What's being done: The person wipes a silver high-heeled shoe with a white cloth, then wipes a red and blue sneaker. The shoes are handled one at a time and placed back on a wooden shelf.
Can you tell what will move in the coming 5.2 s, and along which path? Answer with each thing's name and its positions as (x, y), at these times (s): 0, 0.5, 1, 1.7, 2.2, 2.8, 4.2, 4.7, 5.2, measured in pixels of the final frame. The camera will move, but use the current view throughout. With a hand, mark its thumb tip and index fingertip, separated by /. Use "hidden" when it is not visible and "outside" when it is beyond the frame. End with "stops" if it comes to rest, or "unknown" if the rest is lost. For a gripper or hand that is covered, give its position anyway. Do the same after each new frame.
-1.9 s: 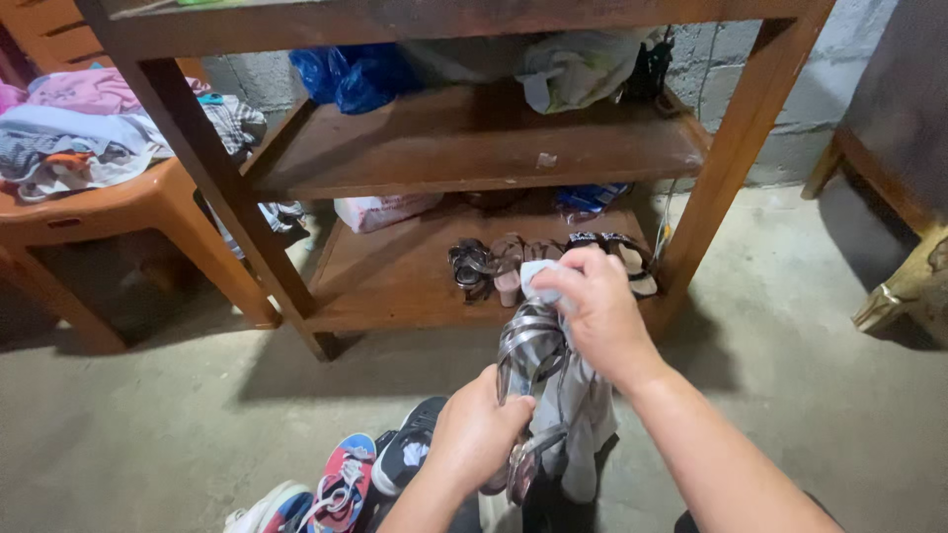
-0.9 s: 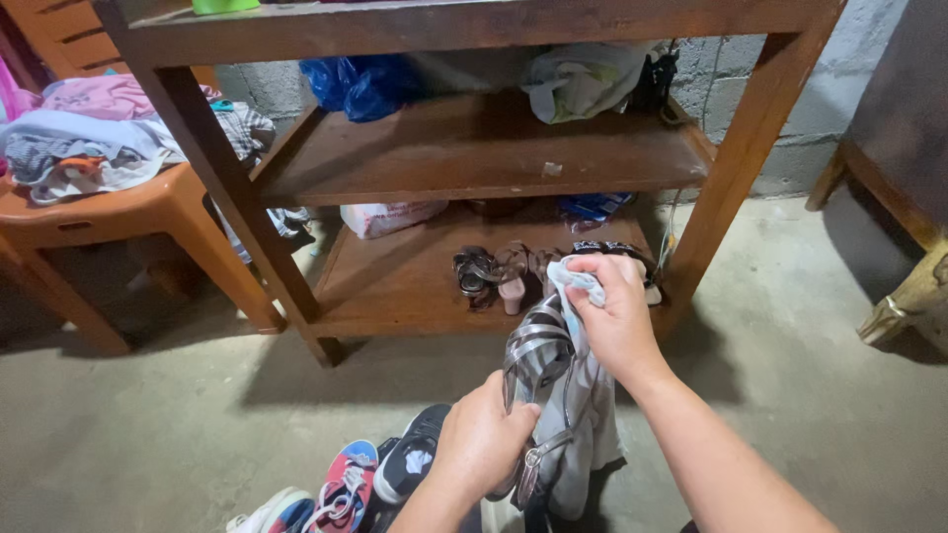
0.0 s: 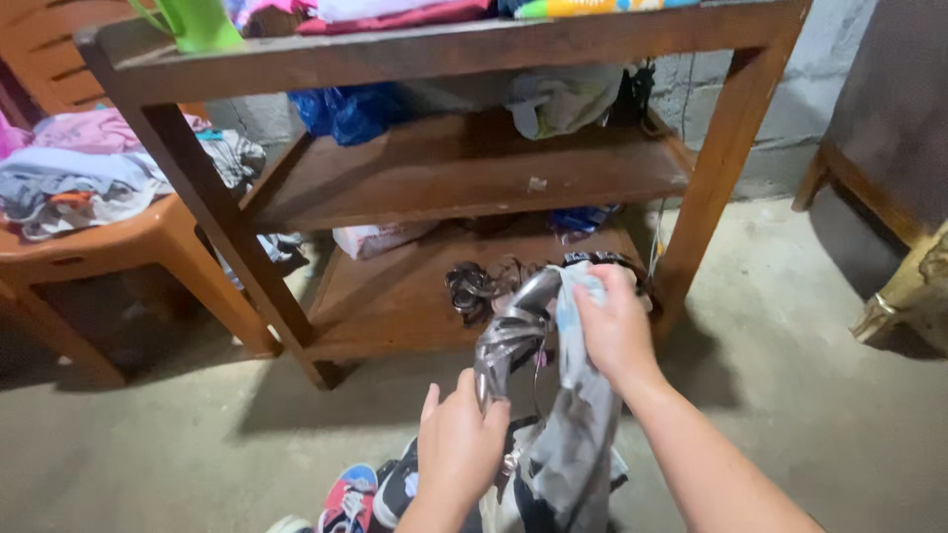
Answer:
silver high-heeled sandal: (504, 358) (504, 372) (497, 382) (495, 382) (503, 377) (485, 364) (492, 367) (482, 349) (498, 364)
white cloth: (578, 397) (566, 415) (540, 436) (553, 427) (550, 414) (561, 417) (567, 433) (584, 391) (570, 436)
left hand: (501, 400)/(486, 387) (505, 401)/(490, 388) (497, 402)/(484, 396) (502, 401)/(481, 387) (504, 401)/(485, 372) (492, 388)/(472, 390) (497, 388)/(504, 383) (481, 377)/(487, 362) (512, 386)/(512, 363)
right hand: (578, 286)/(588, 270) (539, 321)/(540, 297) (492, 358)/(488, 345) (503, 356)/(499, 339) (508, 339)/(512, 324) (513, 335)/(518, 320) (507, 332)/(517, 314) (594, 280)/(599, 279) (508, 343)/(516, 333)

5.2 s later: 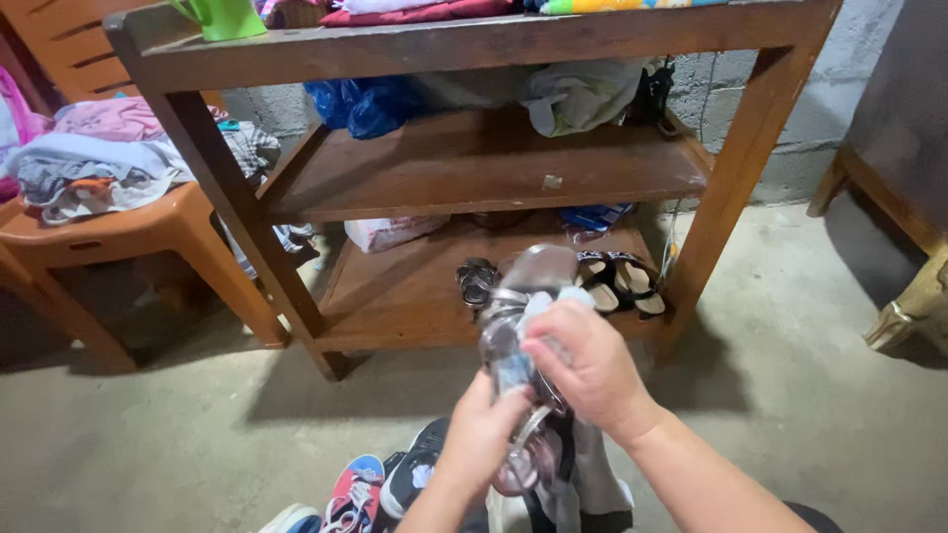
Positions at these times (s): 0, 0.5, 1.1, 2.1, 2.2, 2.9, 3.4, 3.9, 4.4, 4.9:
silver high-heeled sandal: (514, 367) (534, 371) (518, 359) (502, 332) (492, 329) (508, 349) (440, 336) (467, 333) (436, 333) (489, 352)
white cloth: (588, 441) (599, 438) (600, 431) (548, 322) (535, 326) (560, 333) (494, 359) (496, 354) (491, 363) (527, 337)
left hand: (528, 389)/(528, 366) (548, 405)/(548, 388) (520, 387)/(530, 374) (488, 360)/(506, 360) (472, 357)/(488, 350) (493, 363)/(504, 382) (416, 352)/(432, 355) (447, 352)/(462, 357) (424, 349)/(444, 348) (491, 370)/(500, 377)
right hand: (526, 346)/(534, 336) (541, 333)/(554, 322) (559, 313)/(572, 291) (516, 386)/(495, 335) (516, 398)/(483, 344) (522, 380)/(514, 339) (503, 417)/(478, 395) (503, 397)/(485, 368) (479, 433)/(465, 396) (521, 386)/(492, 348)

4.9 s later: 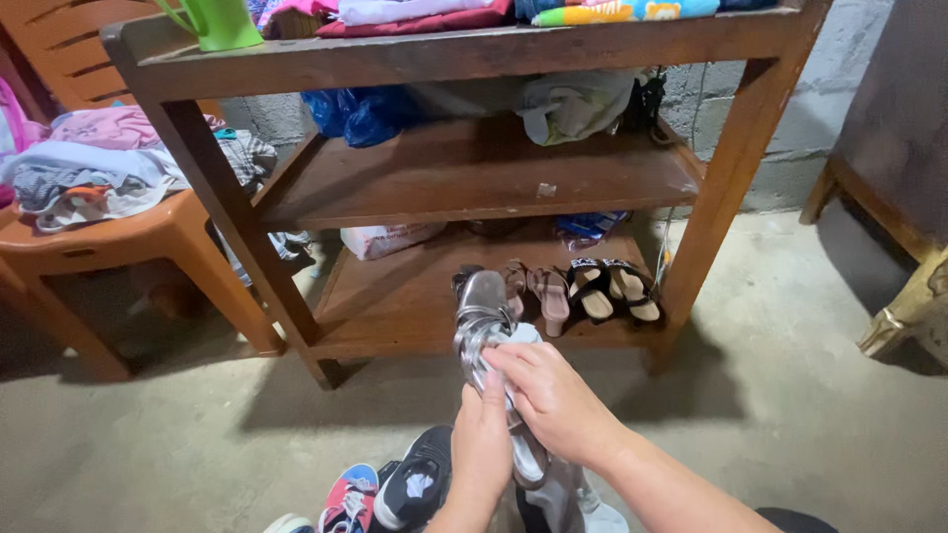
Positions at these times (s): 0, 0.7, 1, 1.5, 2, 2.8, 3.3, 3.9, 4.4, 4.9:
silver high-heeled sandal: (486, 355) (461, 355) (480, 353) (489, 366) (493, 364) (499, 353) (479, 350) (436, 353) (505, 349) (479, 353)
white cloth: (523, 341) (504, 360) (515, 346) (519, 348) (566, 490) (521, 340) (511, 339) (481, 367) (550, 333) (508, 346)
left hand: (487, 374)/(497, 380) (443, 368)/(473, 374) (479, 378)/(487, 393) (497, 382)/(499, 383) (487, 382)/(502, 383) (480, 366)/(500, 369) (477, 368)/(484, 380) (407, 359)/(446, 356) (514, 381)/(508, 387) (462, 369)/(485, 382)
right hand: (517, 389)/(489, 351) (497, 411)/(476, 396) (507, 389)/(489, 363) (504, 391)/(496, 365) (505, 389)/(501, 373) (521, 389)/(491, 356) (511, 385)/(487, 356) (484, 415)/(459, 395) (516, 383)/(512, 333) (505, 408)/(469, 370)

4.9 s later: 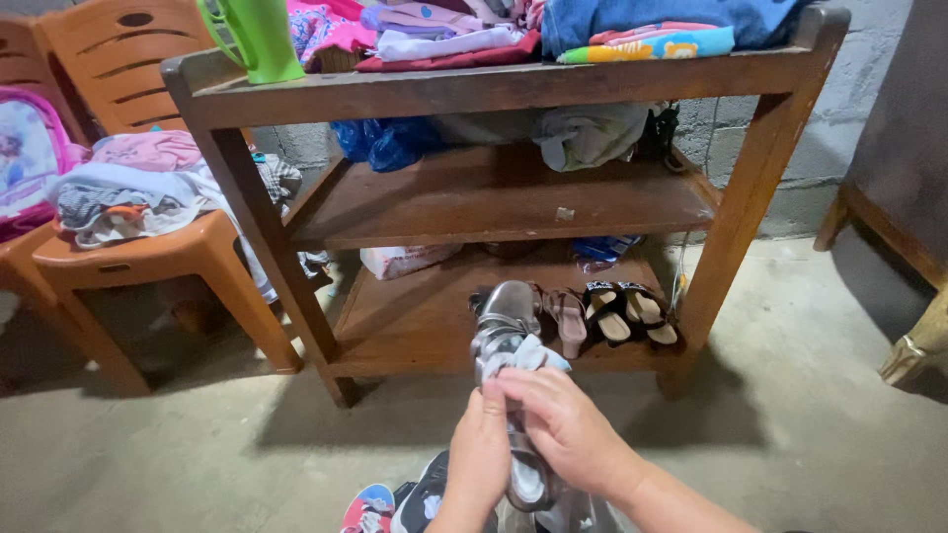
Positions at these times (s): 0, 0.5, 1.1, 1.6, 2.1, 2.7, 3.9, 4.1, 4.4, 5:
silver high-heeled sandal: (504, 367) (489, 364) (502, 364) (504, 369) (506, 373) (508, 375) (529, 376) (511, 350) (480, 354) (550, 403)
white cloth: (533, 360) (534, 369) (538, 366) (542, 369) (545, 372) (550, 375) (567, 343) (550, 351) (573, 431) (606, 454)
left hand: (488, 382)/(508, 396) (478, 378)/(491, 390) (492, 390)/(510, 391) (495, 390)/(509, 404) (501, 391)/(513, 410) (501, 396)/(516, 413) (521, 390)/(534, 389) (489, 374)/(512, 382) (488, 381)/(483, 373) (555, 428)/(544, 414)
right hand: (530, 421)/(496, 383) (522, 427)/(503, 404) (530, 418)/(509, 391) (529, 419)/(512, 393) (528, 417)/(514, 392) (527, 417)/(515, 396) (552, 392)/(532, 351) (549, 412)/(514, 384) (566, 368)/(545, 357) (579, 359)/(566, 338)

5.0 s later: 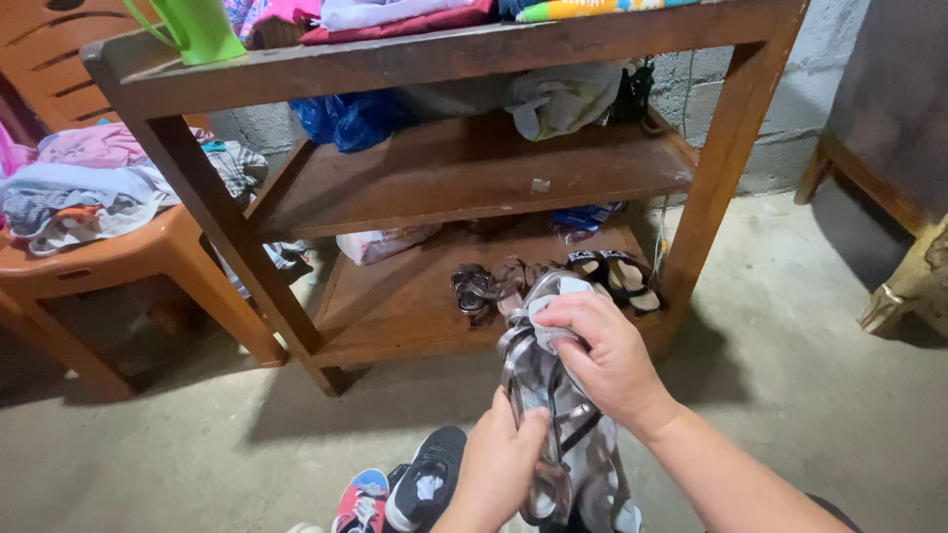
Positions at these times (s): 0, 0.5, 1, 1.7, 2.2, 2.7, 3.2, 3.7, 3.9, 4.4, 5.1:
silver high-heeled sandal: (533, 385) (489, 350) (501, 354) (513, 356) (513, 359) (458, 337) (461, 334) (470, 334) (463, 330) (474, 334) (406, 338)
white cloth: (590, 437) (584, 395) (586, 422) (591, 430) (593, 440) (586, 446) (577, 453) (580, 453) (581, 444) (579, 451) (556, 445)
left hand: (539, 411)/(528, 397) (486, 376)/(497, 361) (501, 372)/(506, 359) (516, 381)/(517, 367) (517, 379)/(519, 357) (453, 350)/(470, 342) (445, 346)/(478, 344) (483, 364)/(488, 345) (475, 364)/(486, 346) (480, 372)/(487, 338) (394, 355)/(436, 343)
right hand: (559, 340)/(543, 319) (584, 297)/(579, 290) (555, 325)/(559, 290) (547, 329)/(544, 296) (544, 334)/(546, 298) (532, 363)/(517, 350) (518, 387)/(511, 364) (517, 377)/(510, 357) (526, 359)/(523, 341) (510, 373)/(510, 353) (517, 344)/(518, 337)

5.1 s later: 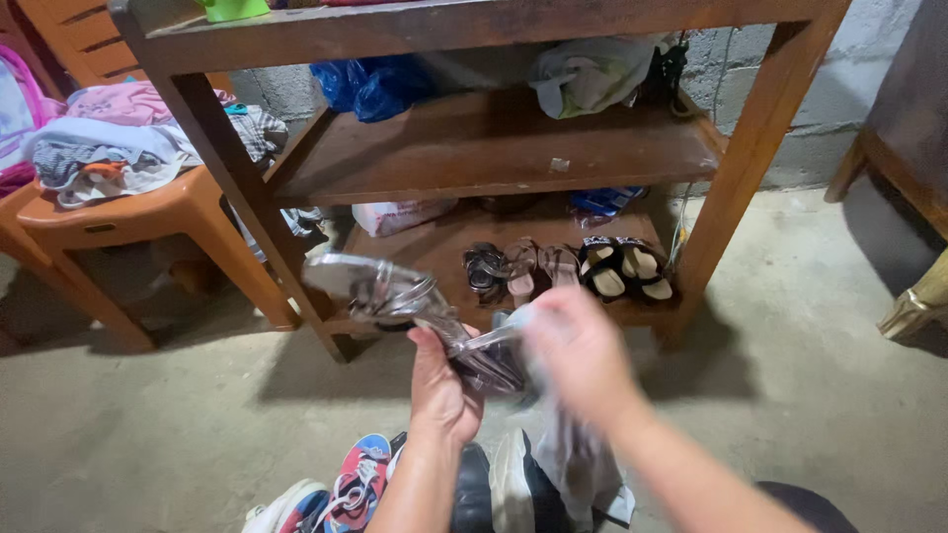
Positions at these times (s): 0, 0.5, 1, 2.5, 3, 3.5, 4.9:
silver high-heeled sandal: (422, 315) (405, 344) (489, 288) (434, 368) (407, 368) (426, 353) (411, 369)
white cloth: (567, 426) (562, 462) (587, 432) (561, 399) (514, 440) (546, 436) (534, 420)
left hand: (410, 331)/(451, 322) (429, 322)/(443, 308) (518, 340)/(486, 320) (416, 339)/(468, 340) (418, 345)/(457, 353) (447, 333)/(479, 350) (430, 343)/(459, 349)
right hand: (533, 326)/(534, 319) (507, 366)/(497, 356) (545, 327)/(549, 318) (555, 308)/(528, 307) (496, 353)/(500, 343) (496, 349)/(518, 349) (505, 350)/(511, 347)

